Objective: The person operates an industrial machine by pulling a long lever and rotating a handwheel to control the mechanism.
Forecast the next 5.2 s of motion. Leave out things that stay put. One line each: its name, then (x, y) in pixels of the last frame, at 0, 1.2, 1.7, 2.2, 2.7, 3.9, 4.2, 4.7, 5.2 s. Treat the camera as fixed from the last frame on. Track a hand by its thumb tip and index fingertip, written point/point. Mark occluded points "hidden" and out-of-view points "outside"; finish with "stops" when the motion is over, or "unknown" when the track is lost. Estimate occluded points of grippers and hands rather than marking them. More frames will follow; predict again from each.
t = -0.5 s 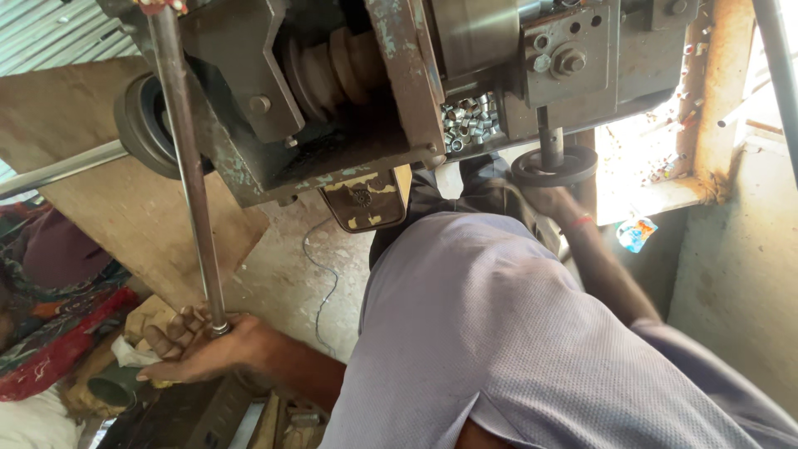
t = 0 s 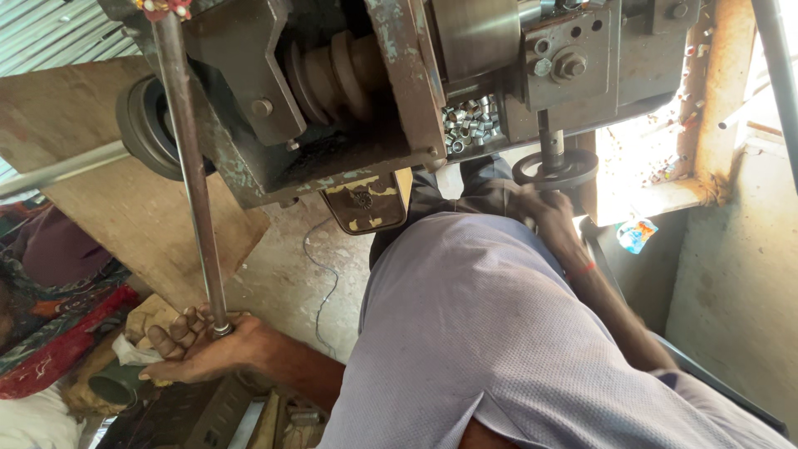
long metal lever: (193, 171) (196, 169) (204, 171) (196, 171) (193, 172) (219, 174) (207, 171) (203, 172) (198, 173)
left hand: (144, 373)/(153, 325) (140, 367)/(156, 322) (160, 368)/(171, 321) (143, 373)/(154, 324) (146, 377)/(153, 328) (171, 372)/(187, 323) (148, 371)/(158, 326) stops
right hand: (530, 179)/(526, 180) (557, 171)/(554, 167) (523, 162)/(523, 158) (530, 175)/(533, 169) (612, 164)/(566, 183) (536, 163)/(534, 156) (527, 182)/(522, 182) (574, 168)/(550, 179) (618, 162)/(577, 187)

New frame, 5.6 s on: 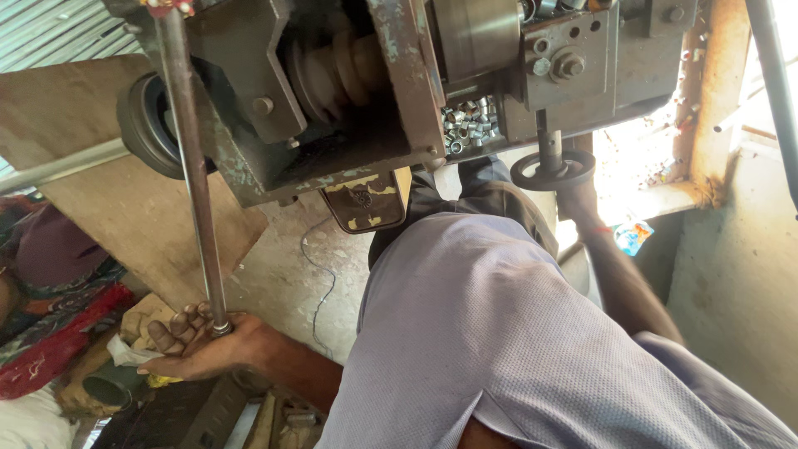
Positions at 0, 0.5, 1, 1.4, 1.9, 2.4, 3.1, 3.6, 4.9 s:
left hand: (143, 369)/(154, 322) (164, 369)/(180, 319) (140, 370)/(152, 323) (140, 371)/(152, 324) (141, 367)/(151, 321) (140, 365)/(151, 322) (139, 372)/(153, 322) (144, 372)/(153, 325) (145, 369)/(159, 323)
right hand: (554, 162)/(550, 173) (533, 169)/(531, 154) (547, 169)/(542, 163) (607, 164)/(568, 162) (582, 165)/(556, 191) (546, 195)/(536, 196) (557, 172)/(545, 162) (602, 164)/(565, 162) (526, 169)/(522, 154)

